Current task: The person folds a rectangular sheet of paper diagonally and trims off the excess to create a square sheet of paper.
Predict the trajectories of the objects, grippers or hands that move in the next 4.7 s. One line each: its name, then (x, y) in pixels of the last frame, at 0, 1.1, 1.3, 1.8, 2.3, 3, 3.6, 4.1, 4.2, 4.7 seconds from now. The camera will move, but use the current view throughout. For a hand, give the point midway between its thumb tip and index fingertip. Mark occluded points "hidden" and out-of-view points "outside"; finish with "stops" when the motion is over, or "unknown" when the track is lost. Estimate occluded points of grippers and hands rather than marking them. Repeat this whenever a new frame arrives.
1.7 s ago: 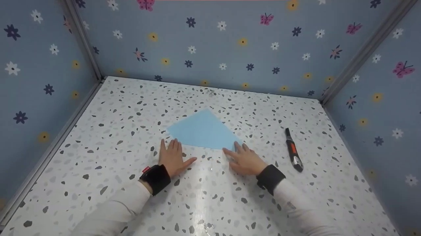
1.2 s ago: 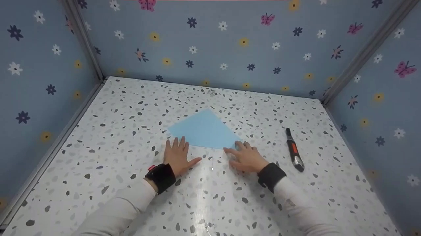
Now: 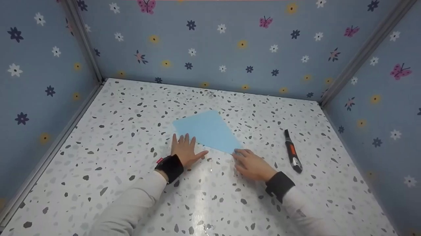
left hand: (196, 142) (195, 134) (196, 134) (198, 136) (199, 136) (199, 134) (198, 134) (188, 128) (187, 127) (184, 125)
right hand: (229, 156) (226, 171) (226, 167) (225, 154) (224, 151) (221, 140) (221, 141) stops

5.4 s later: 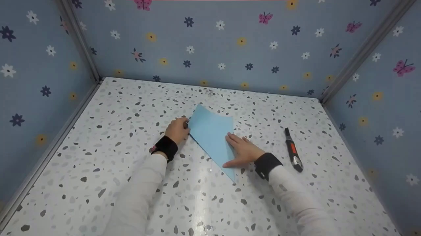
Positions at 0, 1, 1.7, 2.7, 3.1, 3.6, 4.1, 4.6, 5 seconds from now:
light blue paper sheet: (214, 134) (214, 134) (215, 134) (216, 135) (217, 135) (217, 136) (217, 137) (220, 148) (220, 149)
right hand: (220, 147) (227, 134) (228, 128) (227, 124) (228, 125) (230, 125) (228, 129) (227, 131) (231, 134)

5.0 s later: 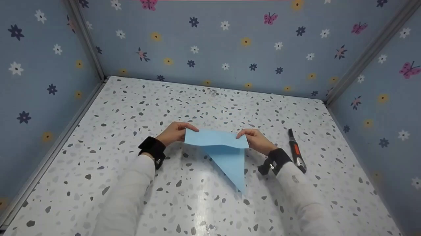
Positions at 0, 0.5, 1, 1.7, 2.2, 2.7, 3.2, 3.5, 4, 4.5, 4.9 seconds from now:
light blue paper sheet: (223, 149) (222, 150) (219, 152) (219, 155) (219, 157) (221, 158) (221, 160) (222, 159) (221, 157) stops
left hand: (187, 128) (190, 126) (193, 127) (198, 135) (210, 137) (212, 138) (210, 140) (200, 139) (192, 136) stops
right hand: (234, 134) (232, 134) (227, 133) (225, 136) (223, 138) (220, 137) (221, 138) (224, 138) (228, 140) stops

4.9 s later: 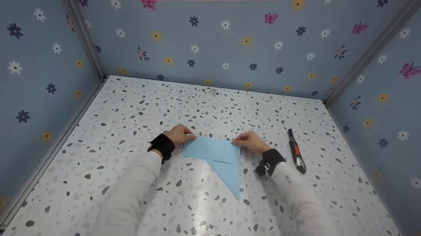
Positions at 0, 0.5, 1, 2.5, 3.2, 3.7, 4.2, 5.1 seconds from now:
left hand: (190, 134) (190, 133) (198, 134) (218, 143) (198, 140) unknown
right hand: (228, 140) (228, 140) (226, 141) (223, 142) (223, 142) (223, 142) (220, 142) (216, 141)

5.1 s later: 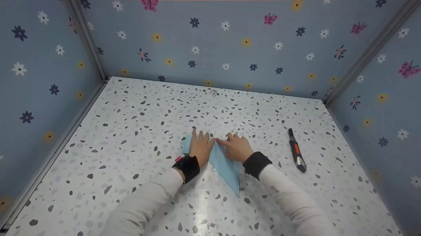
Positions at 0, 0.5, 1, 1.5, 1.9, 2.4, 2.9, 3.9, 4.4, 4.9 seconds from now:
light blue paper sheet: (220, 157) (219, 156) (219, 155) (219, 156) (220, 156) (218, 156) (213, 155) (213, 152) (219, 139) (221, 136)
left hand: (207, 140) (197, 138) (193, 139) (194, 139) (198, 143) (201, 139) (207, 129) (220, 127) (214, 131) (211, 132)
right hand: (217, 141) (224, 143) (233, 146) (232, 145) (227, 148) (225, 151) (221, 154) (213, 154) unknown

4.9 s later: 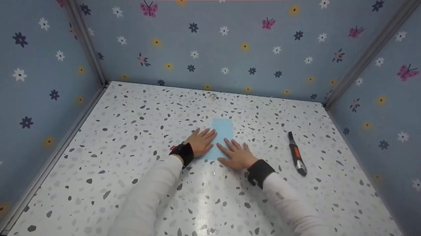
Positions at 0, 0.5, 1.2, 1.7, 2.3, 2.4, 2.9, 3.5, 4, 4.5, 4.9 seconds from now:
black and orange utility knife: (297, 153) (297, 153) (297, 153) (297, 153) (297, 153) (297, 153) (297, 153) (296, 152) (296, 152) (294, 151) (283, 149)

